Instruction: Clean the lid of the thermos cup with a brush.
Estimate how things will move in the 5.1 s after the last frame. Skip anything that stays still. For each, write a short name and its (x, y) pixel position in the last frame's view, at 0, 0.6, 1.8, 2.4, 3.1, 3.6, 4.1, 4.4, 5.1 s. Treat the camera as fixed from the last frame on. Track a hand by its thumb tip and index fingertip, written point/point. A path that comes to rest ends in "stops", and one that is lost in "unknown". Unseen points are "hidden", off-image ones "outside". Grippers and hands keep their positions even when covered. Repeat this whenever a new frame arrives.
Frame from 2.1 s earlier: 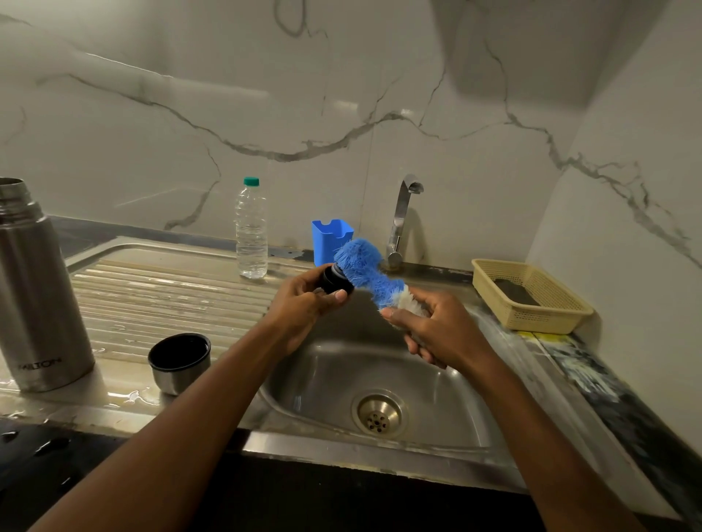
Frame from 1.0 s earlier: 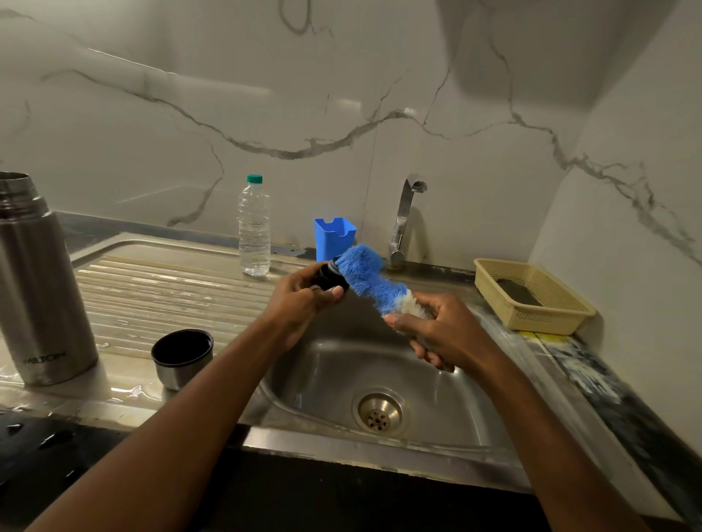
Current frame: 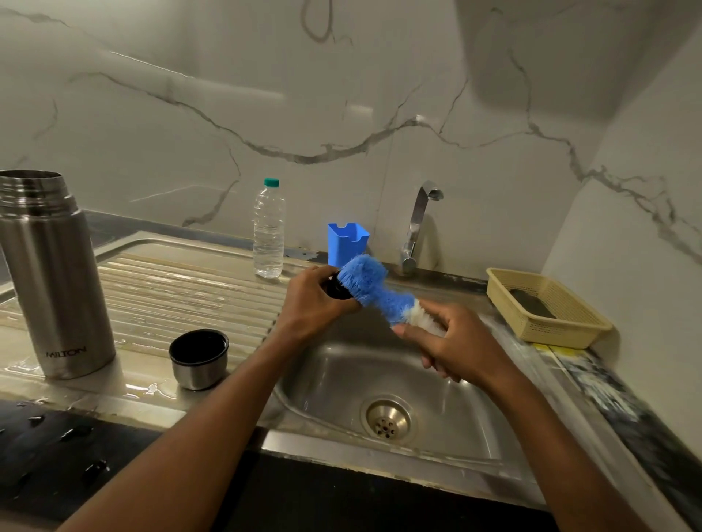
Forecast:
blue and white bottle brush: (395, 304) (404, 306) (392, 306) (399, 309) (414, 291) (342, 295) (337, 314) stops
black thermos stopper: (338, 285) (340, 285) (343, 294) (337, 282) (332, 274) (205, 295) (133, 338) (143, 347) (137, 352)
left hand: (364, 300)/(350, 277) (362, 302)/(350, 275) (365, 310)/(355, 291) (358, 300)/(349, 279) (354, 290)/(331, 263) (226, 320)/(183, 280) (152, 355)/(108, 323) (157, 363)/(114, 336) (169, 345)/(136, 312)
right hand: (400, 322)/(398, 306) (405, 326)/(404, 304) (393, 329)/(391, 305) (401, 330)/(399, 308) (408, 309)/(423, 276) (339, 314)/(349, 280) (338, 338)/(346, 293) stops

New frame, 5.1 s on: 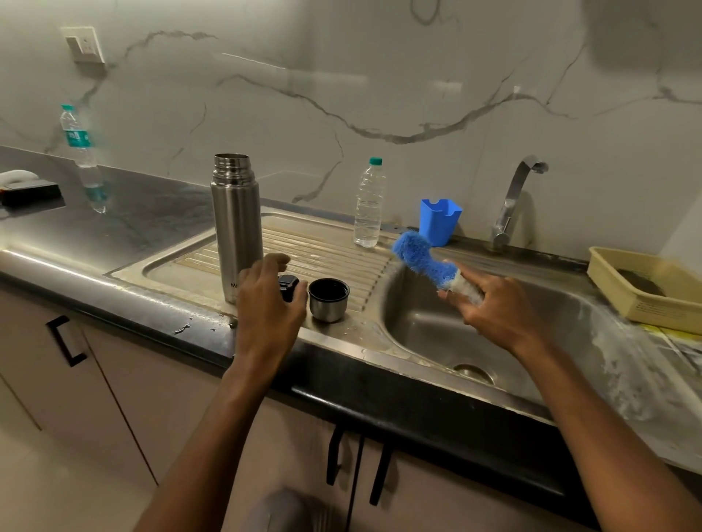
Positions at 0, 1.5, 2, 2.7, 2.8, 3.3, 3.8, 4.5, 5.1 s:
blue and white bottle brush: (441, 273) (509, 248) (508, 248) (495, 256) (501, 254) (482, 267) (482, 274) (466, 264) (467, 260)
steel thermos cup lid: (328, 299) (439, 254) (449, 256) (447, 252) (448, 249) (444, 251) (455, 251) (441, 245) (441, 242)
left hand: (314, 282)/(293, 257) (448, 273)/(431, 241) (459, 272)/(444, 246) (448, 249)/(446, 243) (445, 241)/(446, 242) (445, 238)/(449, 246) (447, 244)/(457, 244) (438, 228)/(442, 231) (434, 223)/(438, 224)
right hand: (442, 294)/(448, 258) (507, 263)/(517, 234) (506, 265)/(508, 245) (497, 272)/(494, 261) (500, 270)/(501, 262) (493, 282)/(490, 242) (487, 282)/(484, 274) (465, 272)/(462, 271) (477, 279)/(478, 240)

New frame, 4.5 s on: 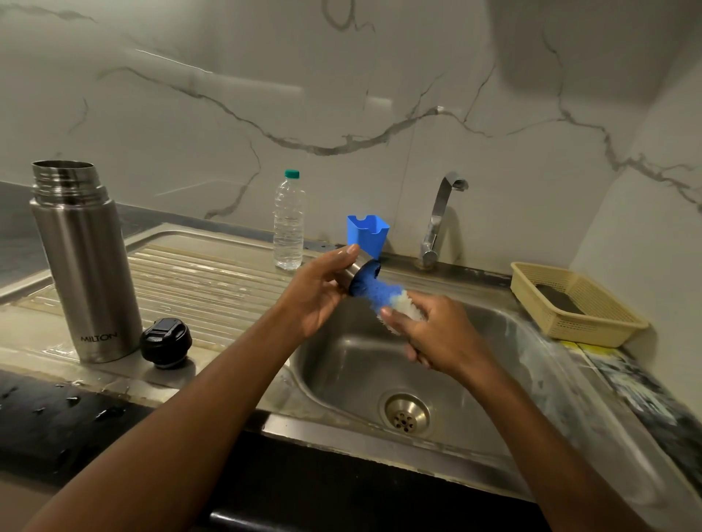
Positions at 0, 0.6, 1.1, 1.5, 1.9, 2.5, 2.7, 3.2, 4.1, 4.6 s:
blue and white bottle brush: (386, 295) (388, 289) (387, 293) (392, 292) (383, 296) (390, 288) (392, 287) (396, 293) (408, 278) (410, 279)
steel thermos cup lid: (360, 272) (360, 269) (359, 274) (366, 262) (361, 266) (365, 255) (361, 267) stops
left hand: (355, 253)/(361, 256) (350, 247)/(358, 247) (359, 248)/(365, 251) (360, 256)/(363, 255) (357, 249)/(360, 242) (351, 253)/(367, 249) (353, 253)/(363, 255) (360, 257)/(370, 255) (351, 260)/(353, 252) (362, 265)/(362, 253)
right hand: (385, 305)/(384, 302) (400, 310)/(399, 266) (398, 310)/(400, 269) (398, 301)/(396, 304) (401, 295)/(388, 309) (408, 289)/(389, 310) (403, 308)/(403, 272) (398, 308)/(402, 291) (409, 290)/(410, 304) (409, 294)/(411, 299)

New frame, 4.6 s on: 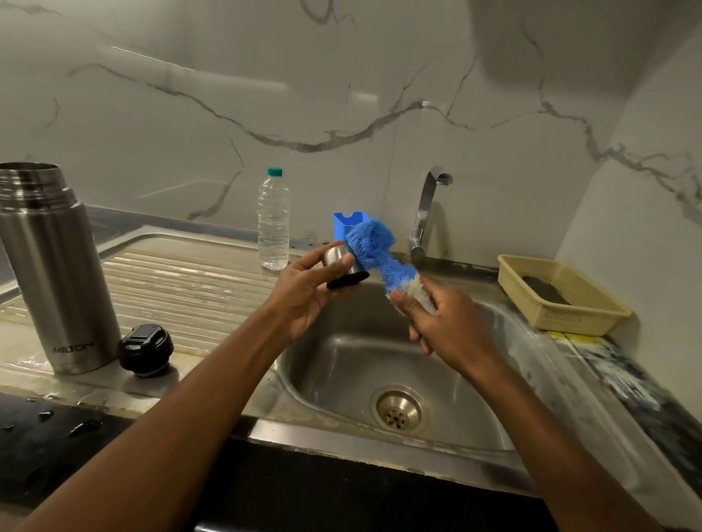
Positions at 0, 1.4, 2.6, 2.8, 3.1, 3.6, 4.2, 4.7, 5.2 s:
left hand: (348, 263)/(349, 250) (344, 263)/(348, 261) (349, 259)/(352, 255) (342, 257)/(351, 256) (344, 260)/(353, 255) (340, 260)/(348, 254) (340, 257)/(349, 254) (335, 256)/(346, 251) (345, 253)/(349, 254)

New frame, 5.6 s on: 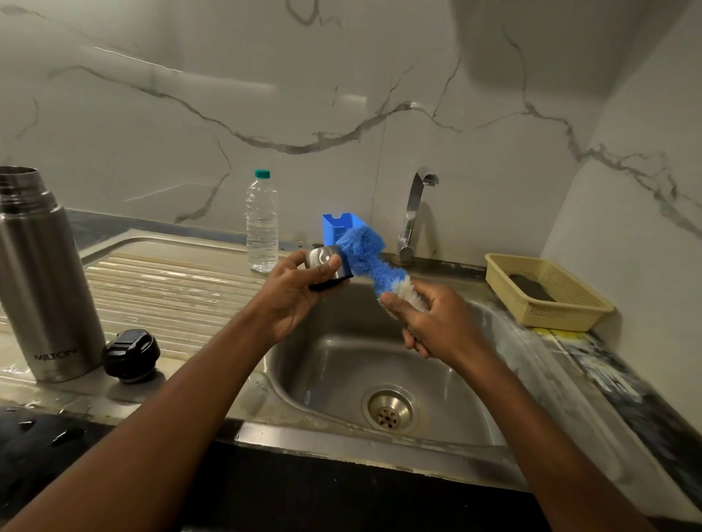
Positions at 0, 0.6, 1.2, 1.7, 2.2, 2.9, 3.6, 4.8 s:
steel thermos cup lid: (327, 267) (329, 258) (327, 266) (331, 261) (330, 258) (331, 263) (331, 259) (333, 254)
left hand: (332, 262)/(334, 255) (331, 255)/(336, 252) (338, 258)/(343, 259) (334, 253)/(337, 256) (333, 254)/(338, 249) (342, 250)/(343, 251) (333, 255)/(340, 253) (333, 251)/(340, 248)

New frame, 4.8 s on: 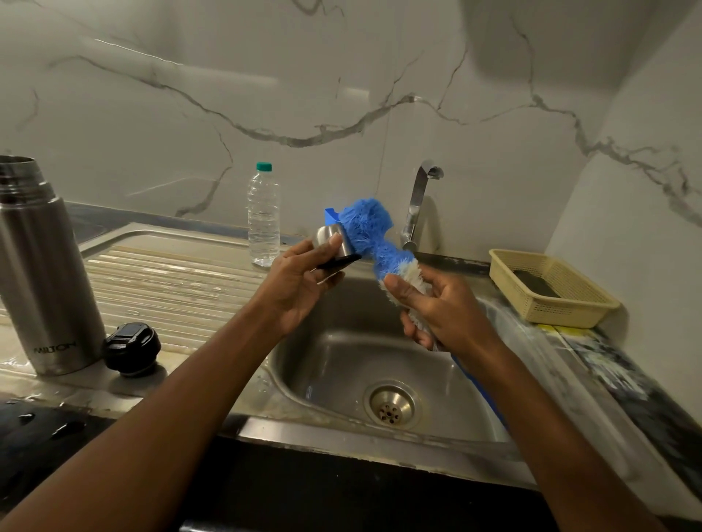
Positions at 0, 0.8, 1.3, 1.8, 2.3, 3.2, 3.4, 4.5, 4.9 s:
blue and white bottle brush: (392, 261) (389, 271) (396, 265) (391, 274) (394, 272) (385, 279) (378, 287) (387, 280) (381, 276)
steel thermos cup lid: (336, 248) (328, 254) (340, 250) (328, 255) (337, 250) (338, 274) (312, 253) (325, 264) (319, 269)
left hand: (336, 245)/(343, 242) (342, 245)/(349, 245) (337, 248)/(341, 246) (345, 252)/(352, 247) (343, 252)/(350, 245) (358, 300)/(350, 258) (342, 278)/(327, 237) (349, 291)/(334, 250) (334, 292)/(312, 257)
right hand: (391, 274)/(391, 284) (383, 284)/(386, 290) (391, 276)/(393, 284) (385, 285)/(387, 290) (391, 281)/(391, 288) (384, 295)/(385, 290) (378, 305)/(378, 293) (386, 297)/(389, 291) (381, 293)/(390, 278)

